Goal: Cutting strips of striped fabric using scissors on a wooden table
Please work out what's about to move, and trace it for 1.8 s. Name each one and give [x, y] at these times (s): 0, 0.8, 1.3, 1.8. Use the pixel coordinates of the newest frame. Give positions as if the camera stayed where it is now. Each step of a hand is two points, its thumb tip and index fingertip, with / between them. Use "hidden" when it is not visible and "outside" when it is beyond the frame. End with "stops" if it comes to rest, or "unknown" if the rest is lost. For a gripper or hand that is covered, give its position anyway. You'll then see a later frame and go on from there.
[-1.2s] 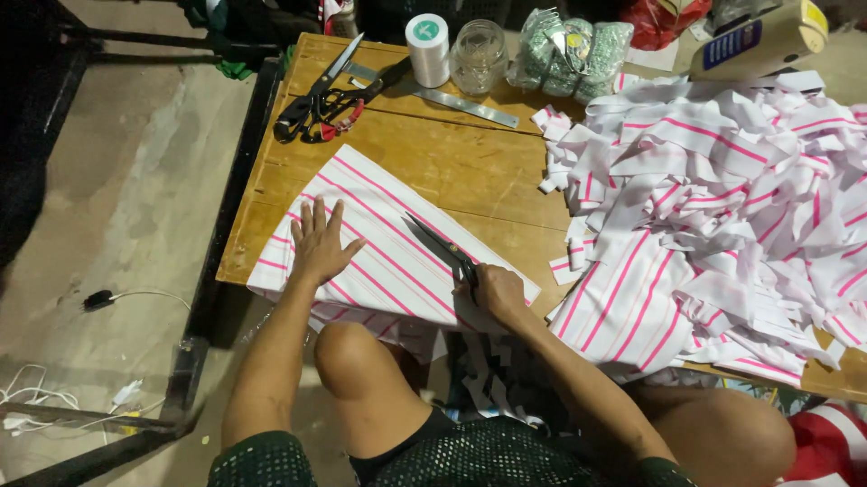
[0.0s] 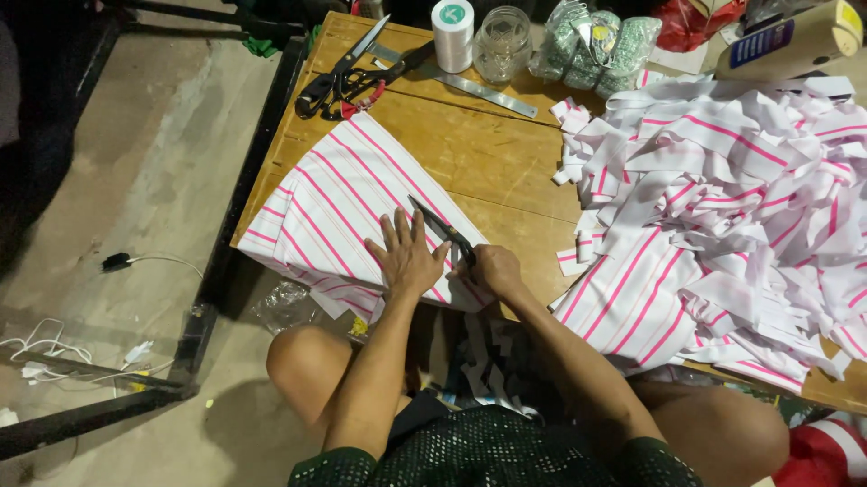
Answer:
black tailor's scissors: [450, 235] [585, 348] [580, 323] [576, 331]
right hand: [476, 260]/[476, 256] [585, 375]/[600, 385] [582, 351]/[596, 362] [572, 361]/[585, 370]

